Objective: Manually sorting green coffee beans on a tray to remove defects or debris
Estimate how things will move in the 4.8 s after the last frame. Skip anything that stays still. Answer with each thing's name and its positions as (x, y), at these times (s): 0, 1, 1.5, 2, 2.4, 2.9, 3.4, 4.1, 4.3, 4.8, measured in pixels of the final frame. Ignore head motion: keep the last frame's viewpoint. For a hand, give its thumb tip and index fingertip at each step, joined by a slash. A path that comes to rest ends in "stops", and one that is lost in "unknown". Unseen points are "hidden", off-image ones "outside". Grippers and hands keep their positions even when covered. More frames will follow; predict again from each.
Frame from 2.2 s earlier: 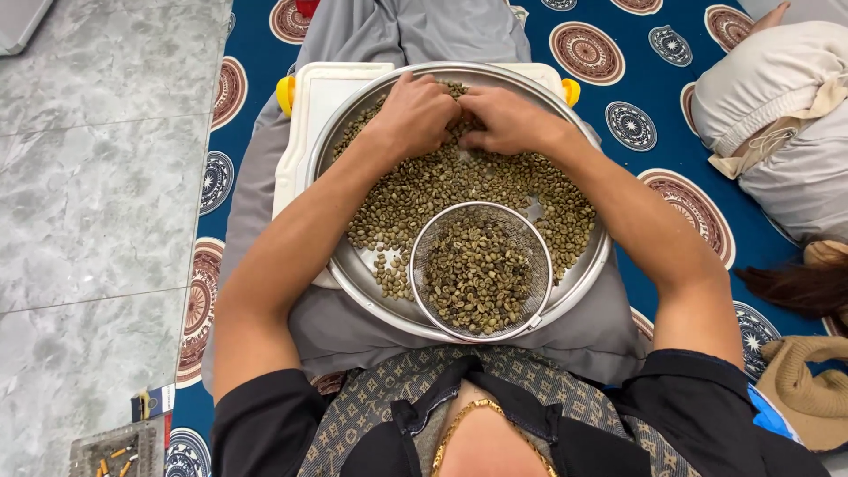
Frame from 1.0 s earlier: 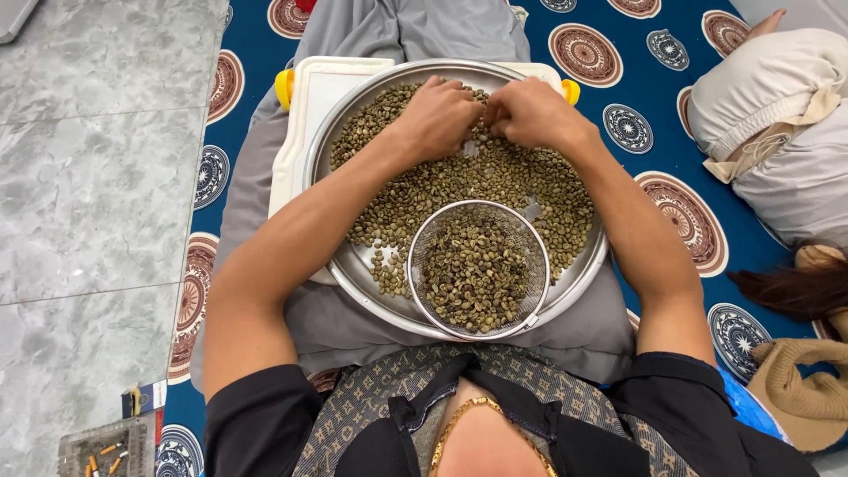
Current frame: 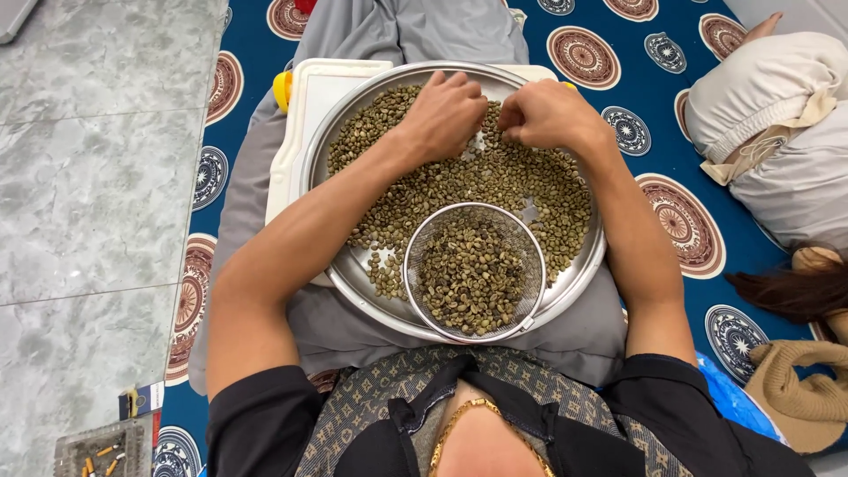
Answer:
left hand: (476, 120)/(474, 116) (475, 145)/(471, 146) (467, 134)/(463, 128) (479, 147)/(478, 145) (468, 146)/(468, 143) (488, 151)/(478, 126) (467, 130)/(465, 129) (508, 166)/(520, 154) (511, 160)/(514, 154) (518, 134)/(513, 130)
right hand: (514, 142)/(506, 133) (517, 180)/(512, 172) (486, 167)/(484, 164) (502, 140)/(496, 140) (515, 110)/(507, 107) (498, 135)/(505, 136) (503, 126)/(505, 124) (526, 94)/(525, 87) (525, 98)/(524, 90) (543, 141)/(537, 141)

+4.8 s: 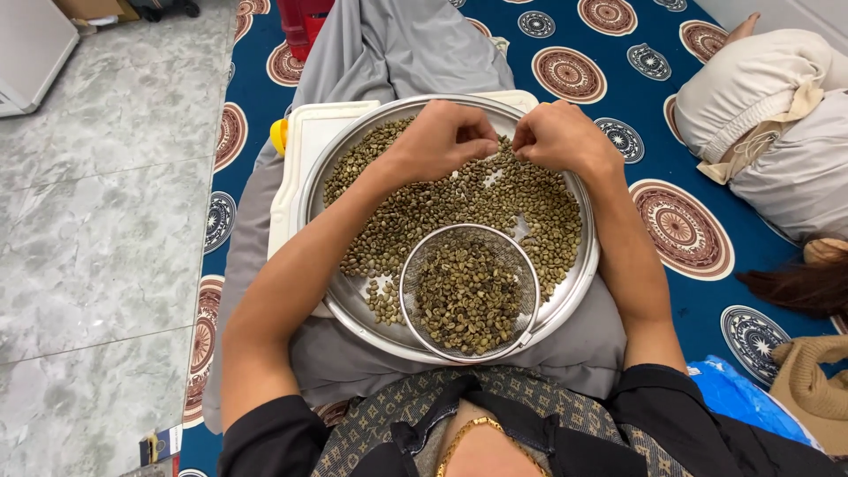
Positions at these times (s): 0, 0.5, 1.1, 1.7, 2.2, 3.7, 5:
loose green coffee beans: (452, 199) (452, 200) (448, 200) (432, 215) (450, 202) stops
left hand: (494, 153)/(489, 149) (476, 168)/(480, 153) (451, 147)/(452, 150) (471, 232)/(482, 225) (449, 168)/(448, 162) (435, 153)/(430, 152) (425, 157)/(432, 151)
right hand: (524, 155)/(519, 156) (499, 152)/(504, 152) (483, 192)/(476, 183) (459, 163)/(468, 181) (480, 132)/(470, 133) (483, 236)/(481, 235) (473, 206)/(458, 197)

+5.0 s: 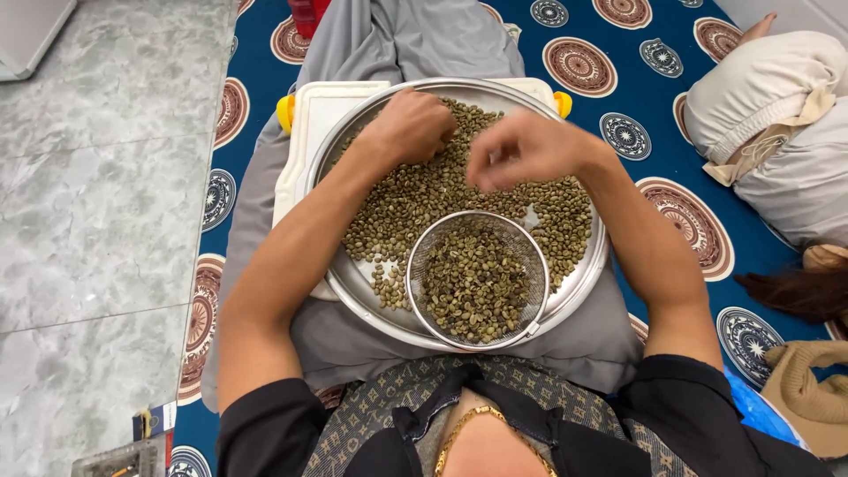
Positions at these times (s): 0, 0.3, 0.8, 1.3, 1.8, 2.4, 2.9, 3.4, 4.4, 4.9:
left hand: (436, 143)/(443, 138) (417, 122)/(425, 129) (450, 177)/(459, 166) (440, 126)/(448, 125) (451, 138)/(450, 137) (470, 158)/(465, 135) (448, 127)/(447, 131) (461, 174)/(466, 166) (458, 142)/(460, 146) (481, 141)/(474, 143)
right hand: (486, 193)/(471, 184) (454, 158)/(451, 137) (481, 127)/(474, 121) (477, 132)/(469, 124) (475, 134)/(476, 127) (472, 168)/(474, 172) (480, 134)/(480, 132) (482, 126)/(487, 125) (485, 143)/(491, 141) (492, 154)/(486, 154)

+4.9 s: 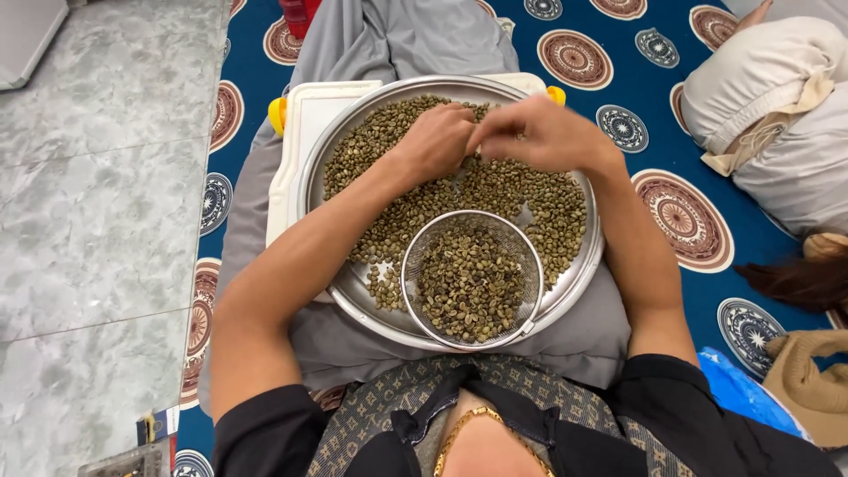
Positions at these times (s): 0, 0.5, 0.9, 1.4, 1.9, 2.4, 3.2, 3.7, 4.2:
loose green coffee beans: (456, 188) (457, 190) (456, 188) (456, 184) (456, 190) (453, 187) (454, 188) (457, 186) (439, 197)
left hand: (474, 138)/(467, 141) (500, 170)/(500, 176) (471, 158)/(471, 156) (457, 133)/(451, 134) (489, 179)/(497, 179) (483, 162)/(486, 142) (500, 158)/(509, 149) (511, 145)/(512, 146) (480, 196)/(466, 197)
right hand: (484, 152)/(478, 152) (490, 156)/(499, 153) (488, 154)/(491, 162) (510, 161)/(510, 157) (515, 145)/(517, 145) (519, 112)/(528, 154) (541, 124)/(544, 48) (551, 113)/(544, 96) (490, 166)/(481, 140)

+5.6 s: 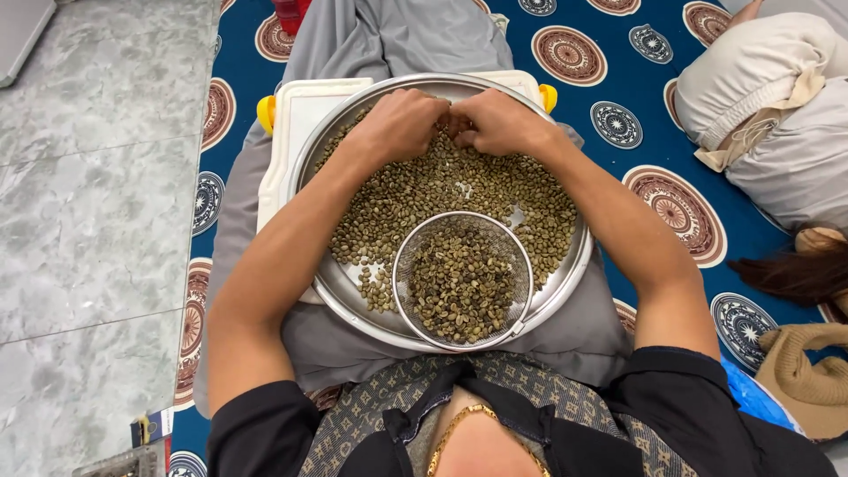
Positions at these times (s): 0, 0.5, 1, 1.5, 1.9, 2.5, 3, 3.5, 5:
left hand: (421, 128)/(433, 122) (438, 121)/(451, 118) (437, 146)/(435, 149) (419, 128)/(423, 130) (427, 126)/(436, 129) (437, 157)/(428, 155) (424, 122)/(425, 126) (412, 126)/(417, 133) (441, 162)/(455, 153)
right hand: (466, 145)/(462, 138) (460, 136)/(471, 126) (457, 130)/(458, 120) (458, 122)/(463, 120) (471, 109)/(464, 113) (465, 137)/(465, 127) (474, 119)/(462, 118) (462, 133)/(463, 131) (444, 157)/(449, 158)

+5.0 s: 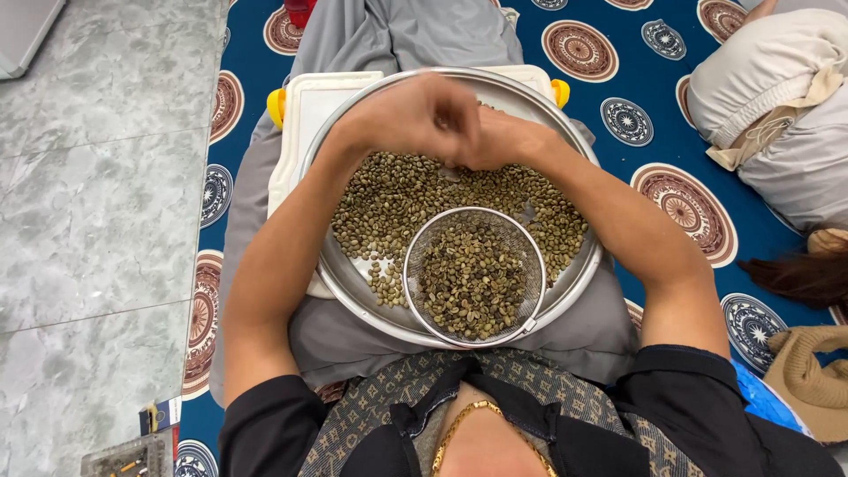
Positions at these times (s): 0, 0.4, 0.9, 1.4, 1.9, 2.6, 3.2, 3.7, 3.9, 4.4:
left hand: (453, 159)/(468, 150) (415, 118)/(428, 127) (433, 141)/(430, 147) (456, 116)/(448, 116) (437, 185)/(439, 170) (423, 115)/(426, 116) (426, 121)/(435, 121) (420, 117)/(433, 121) (414, 123)/(424, 131) (418, 129)/(420, 135)
right hand: (455, 154)/(460, 155) (487, 126)/(472, 129) (478, 138)/(469, 132) (460, 149)/(454, 145) (482, 139)/(477, 126) (462, 180)/(452, 168) (463, 180)/(450, 168) (473, 132)/(468, 134) (478, 167)/(473, 163) (459, 119)/(453, 115)

